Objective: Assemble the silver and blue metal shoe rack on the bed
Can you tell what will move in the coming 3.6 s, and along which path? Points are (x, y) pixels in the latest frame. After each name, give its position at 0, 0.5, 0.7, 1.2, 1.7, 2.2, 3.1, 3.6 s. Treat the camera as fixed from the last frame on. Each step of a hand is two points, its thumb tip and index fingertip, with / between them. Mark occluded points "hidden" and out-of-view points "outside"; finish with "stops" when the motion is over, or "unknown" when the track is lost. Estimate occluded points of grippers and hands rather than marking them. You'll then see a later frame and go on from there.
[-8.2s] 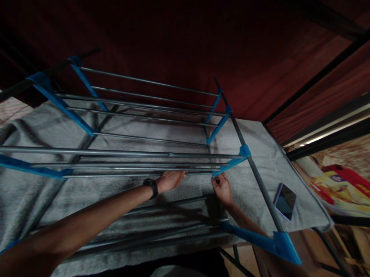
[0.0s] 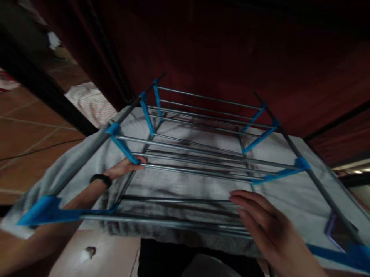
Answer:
left hand: (146, 167)/(146, 165) (144, 170)/(145, 166) (145, 168)/(145, 167) (143, 160)/(141, 159) (143, 160)/(142, 159) (144, 160)/(140, 161) (139, 173)/(142, 165) (145, 171)/(142, 168)
right hand: (230, 210)/(217, 198) (191, 171)/(187, 169) (188, 170)/(187, 170) (188, 169)/(187, 170) (184, 171)/(182, 167) (185, 170)/(183, 167) (183, 176)/(182, 173) (184, 176)/(182, 173)

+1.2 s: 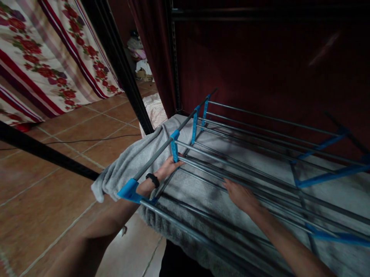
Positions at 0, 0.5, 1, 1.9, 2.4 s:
left hand: (185, 163)/(183, 162) (185, 162)/(184, 162) (186, 163)/(182, 163) (178, 173)/(182, 167) (183, 173)/(181, 170)
right hand: (225, 184)/(223, 184) (221, 185)/(218, 179) (222, 184)/(219, 180) (217, 189)/(216, 186) (217, 189)/(215, 186)

